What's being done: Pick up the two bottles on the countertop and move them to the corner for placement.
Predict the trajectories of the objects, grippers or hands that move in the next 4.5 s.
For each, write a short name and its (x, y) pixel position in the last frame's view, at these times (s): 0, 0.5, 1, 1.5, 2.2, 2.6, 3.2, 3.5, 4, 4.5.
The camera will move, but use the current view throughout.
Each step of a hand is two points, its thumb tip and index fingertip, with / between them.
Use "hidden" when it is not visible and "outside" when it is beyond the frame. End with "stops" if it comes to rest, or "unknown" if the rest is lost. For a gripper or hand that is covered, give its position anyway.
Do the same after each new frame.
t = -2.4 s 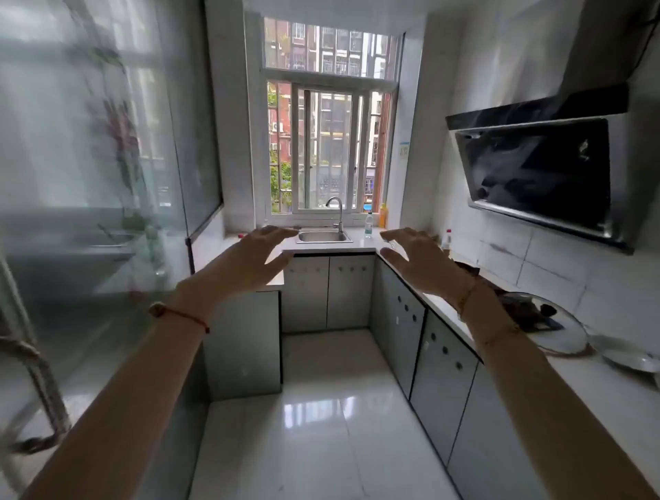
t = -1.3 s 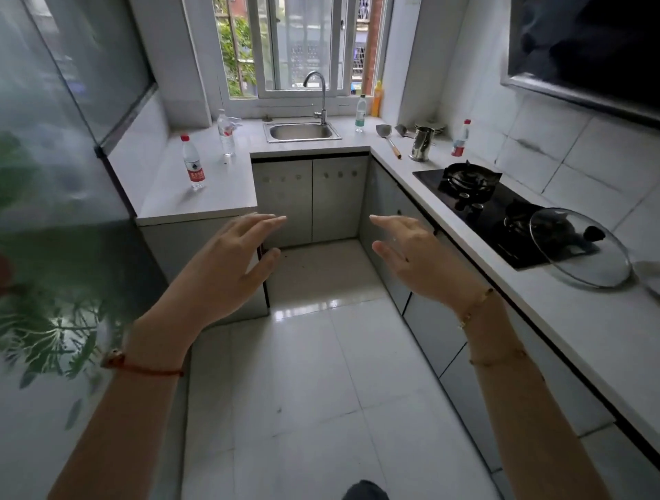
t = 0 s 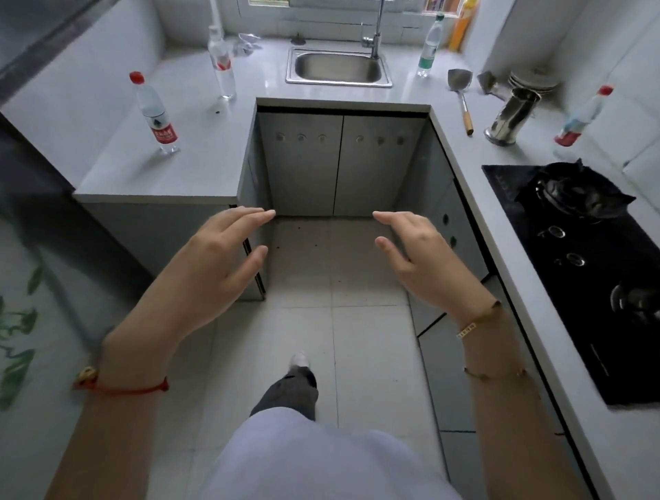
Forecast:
red-capped bottle with red and white label: (156, 115) (156, 115) (156, 115) (156, 115) (156, 115) (158, 116) (169, 120) (181, 92) (200, 79) (202, 88)
left hand: (262, 249)/(272, 210) (266, 146)/(270, 122) (242, 90)/(242, 70) (214, 69)/(207, 54) (189, 50)/(177, 39) (148, 66)/(130, 58) (162, 69)/(156, 64) (175, 43)/(169, 33) (193, 30)/(187, 21) (200, 39)/(193, 30)
right hand: (380, 239)/(376, 212) (341, 142)/(337, 131) (292, 80)/(288, 75) (249, 53)/(241, 49) (223, 33)/(211, 32) (207, 32)/(196, 33) (199, 32)/(190, 34) (204, 14)/(197, 12) (215, 31)/(209, 27) (226, 39)/(218, 32)

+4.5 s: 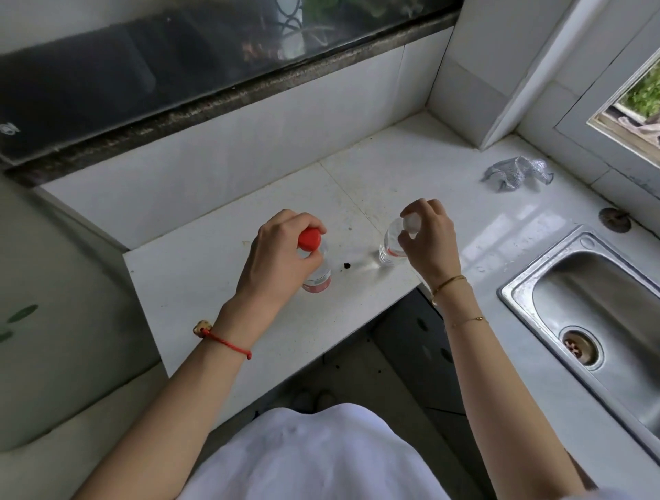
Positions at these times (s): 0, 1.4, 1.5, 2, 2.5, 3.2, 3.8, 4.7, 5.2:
red-capped bottle with red and white label: (315, 264) outside outside outside outside hidden hidden hidden hidden
white-capped clear bottle with red label: (397, 240) outside outside outside outside hidden hidden hidden hidden
left hand: (318, 252)/(323, 230) outside outside outside unknown
right hand: (408, 236)/(405, 218) outside outside outside unknown

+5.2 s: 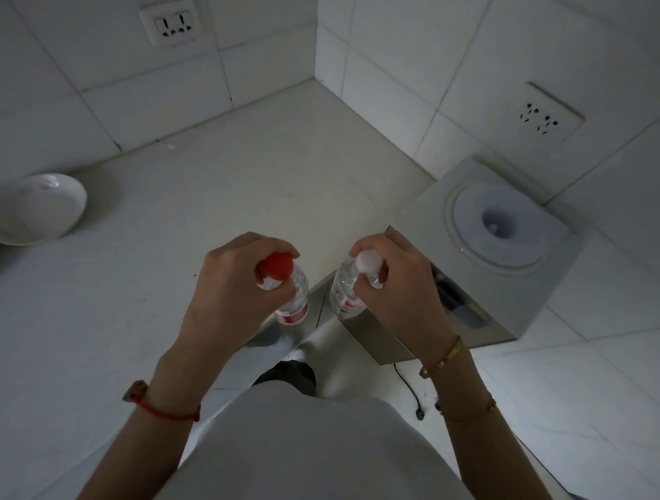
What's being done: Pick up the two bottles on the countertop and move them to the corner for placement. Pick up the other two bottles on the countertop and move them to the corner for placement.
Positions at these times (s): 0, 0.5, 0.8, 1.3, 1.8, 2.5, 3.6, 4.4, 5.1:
red-capped bottle with red and white label: (288, 291) (279, 207) (285, 178) (303, 101) (306, 64) (299, 47) stops
white-capped clear bottle with red label: (352, 286) (331, 198) (330, 172) (332, 92) (326, 58) (315, 47) stops
left hand: (292, 286)/(296, 256) (283, 185)/(286, 160) (291, 150)/(290, 130) (307, 71)/(307, 55) (308, 35)/(311, 21) (300, 15)/(304, 8) (309, 16)/outside (277, 42)/(271, 30) (194, 140)/(178, 121)
right hand: (362, 276)/(356, 255) (330, 179)/(329, 159) (331, 151)/(327, 132) (336, 71)/(331, 52) (330, 30)/(323, 19) (323, 15)/(311, 6) (323, 3)/outside (322, 33)/(313, 28) (249, 95)/(231, 88)

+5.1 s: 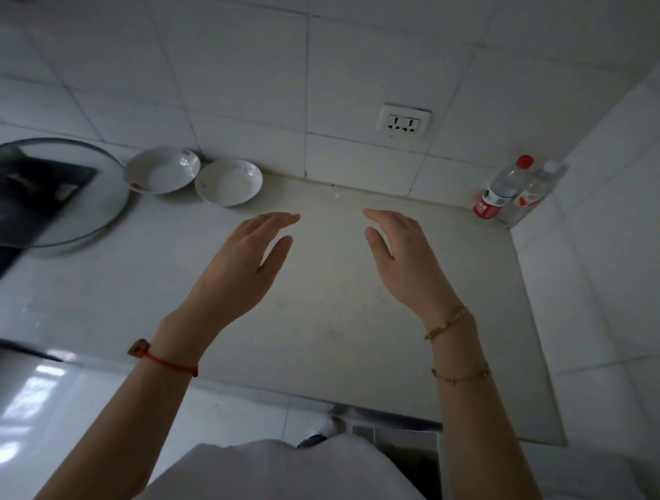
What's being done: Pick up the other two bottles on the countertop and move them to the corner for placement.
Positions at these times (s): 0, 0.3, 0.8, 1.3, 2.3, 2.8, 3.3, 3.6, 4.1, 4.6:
left hand: (290, 240)/(297, 216) (124, 295)/(135, 260) outside outside outside outside outside outside outside outside
right hand: (371, 230)/(367, 212) (232, 265)/(232, 241) outside outside outside outside outside outside outside outside

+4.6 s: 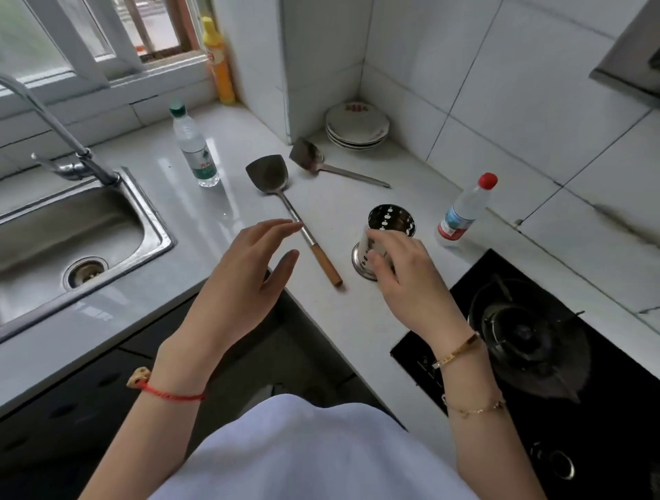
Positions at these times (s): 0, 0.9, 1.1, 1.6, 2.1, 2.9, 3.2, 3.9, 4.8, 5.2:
green-capped bottle with green label: (195, 146) (195, 146) (195, 146) (207, 163) (211, 165) (305, 187) (338, 198) (400, 183) (386, 182) (370, 209)
red-capped bottle with blue and red label: (464, 211) (464, 211) (464, 211) (464, 211) (464, 211) (464, 211) (464, 211) (463, 213) (478, 198) (469, 250)
left hand: (295, 254)/(303, 223) (195, 149)/(204, 128) (182, 129)/(188, 109) (175, 111)/(179, 95) (184, 126)/(187, 113) (281, 143)/(292, 122) (329, 156)/(340, 133) (423, 133)/(441, 107) (414, 137)/(430, 109) (383, 174)/(403, 146)
right hand: (373, 252)/(366, 232) (254, 147)/(253, 137) (242, 130)/(243, 123) (228, 110)/(231, 107) (234, 114)/(237, 111) (324, 154)/(331, 146) (380, 169)/(387, 160) (488, 173)/(494, 167) (505, 169)/(503, 154) (490, 209)/(497, 191)

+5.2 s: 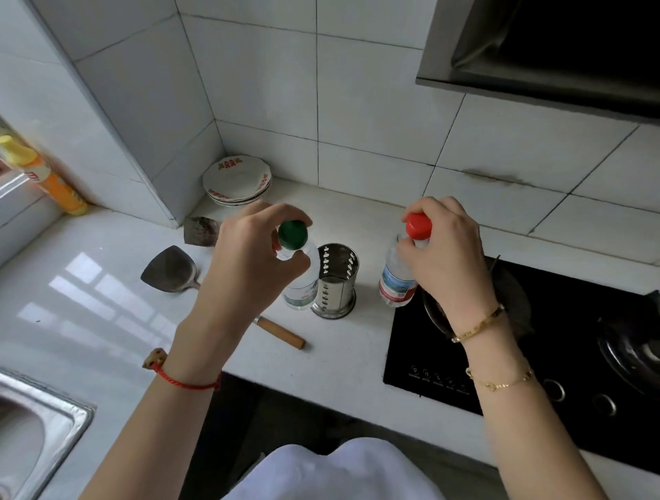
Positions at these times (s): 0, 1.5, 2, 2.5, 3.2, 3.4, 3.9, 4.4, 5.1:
green-capped bottle with green label: (298, 268) outside hidden hidden hidden hidden hidden hidden hidden
red-capped bottle with blue and red label: (403, 264) outside outside hidden hidden hidden hidden hidden outside
left hand: (304, 254)/(310, 221) outside unknown
right hand: (410, 237)/(407, 219) outside unknown

